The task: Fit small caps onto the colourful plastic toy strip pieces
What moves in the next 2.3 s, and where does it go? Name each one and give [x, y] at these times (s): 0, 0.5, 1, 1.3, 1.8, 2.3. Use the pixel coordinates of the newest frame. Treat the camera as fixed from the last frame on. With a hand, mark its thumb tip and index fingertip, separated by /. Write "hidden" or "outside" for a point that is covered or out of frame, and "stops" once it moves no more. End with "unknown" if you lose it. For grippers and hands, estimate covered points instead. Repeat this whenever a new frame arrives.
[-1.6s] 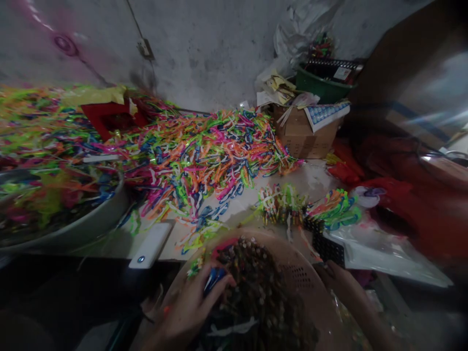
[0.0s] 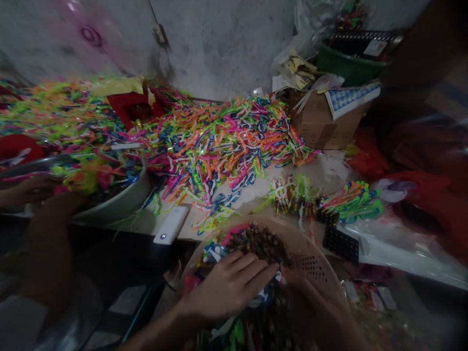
bunch of blue and multicoloured plastic strips: [262, 287] [261, 293] [226, 274] [225, 272] [227, 272] [233, 276]
left hand: [264, 279]/[278, 268] [269, 280]/[281, 270] [237, 275]/[237, 266] [234, 271]/[233, 263] [235, 272]/[236, 266] [240, 279]/[243, 270]
right hand: [291, 288]/[275, 279] [296, 283]/[280, 274] [334, 255]/[332, 251] [324, 253]/[325, 251] [322, 243]/[319, 238] [277, 242]/[266, 236]

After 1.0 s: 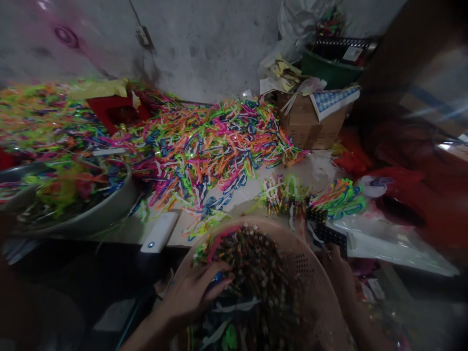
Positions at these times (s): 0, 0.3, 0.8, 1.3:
right hand: [324, 253]/[323, 248] [315, 251]/[317, 249] [311, 241]/[308, 237] [268, 243]/[258, 238]

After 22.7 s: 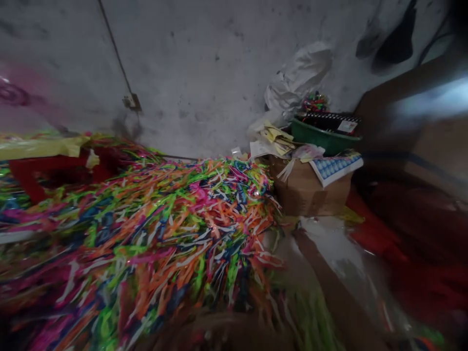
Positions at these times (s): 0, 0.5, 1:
right hand: [291, 239]/[293, 233] [286, 236]/[284, 229] [246, 322]/[240, 308]

